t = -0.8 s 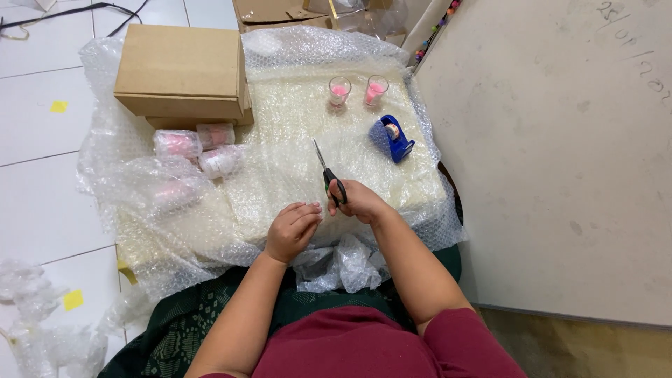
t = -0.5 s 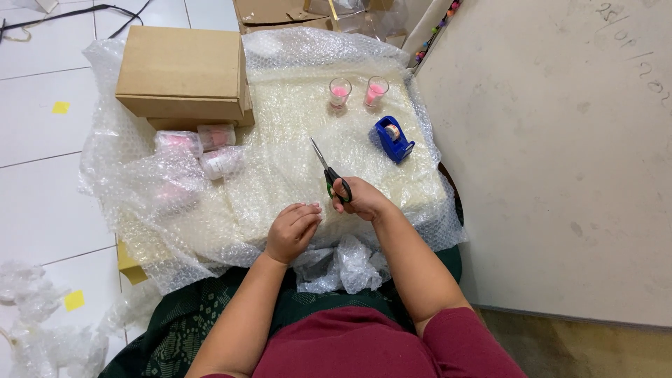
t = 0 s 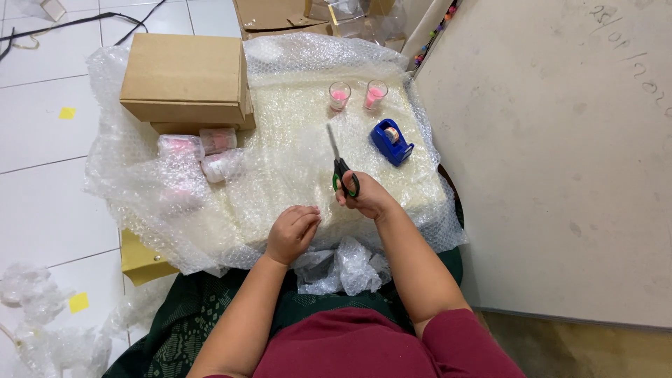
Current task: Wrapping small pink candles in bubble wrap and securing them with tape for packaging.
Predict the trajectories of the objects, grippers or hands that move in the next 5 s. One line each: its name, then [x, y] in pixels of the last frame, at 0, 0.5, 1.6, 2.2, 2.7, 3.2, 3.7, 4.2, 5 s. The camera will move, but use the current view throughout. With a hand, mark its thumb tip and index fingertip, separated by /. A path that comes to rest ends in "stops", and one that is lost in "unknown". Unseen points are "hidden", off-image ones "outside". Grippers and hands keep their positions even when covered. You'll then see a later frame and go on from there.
green and black scissors: [340, 166] [387, 174] [434, 197] stops
blue tape dispenser: [391, 142] [391, 142] [391, 142] [391, 142] [391, 142] [387, 138] [336, 155] [315, 178] [390, 130]
small cut piece of bubble wrap: [313, 163] [313, 163] [327, 174] [391, 131] [320, 168] [314, 167] stops
left hand: [320, 220]/[319, 216] [312, 214]/[309, 211] [323, 224]/[316, 220] [337, 208]/[334, 201] [305, 197]/[304, 196] [288, 199]/[298, 190] [291, 195]/[284, 174] [305, 200]/[279, 168] [298, 201]/[303, 195]
right hand: [348, 169]/[339, 185] [364, 184]/[378, 186] [326, 202]/[316, 200] [417, 146]/[423, 144] [358, 178]/[344, 162] [384, 158]/[403, 134] [334, 177]/[355, 145] [318, 196]/[335, 174] [363, 149]/[382, 133]

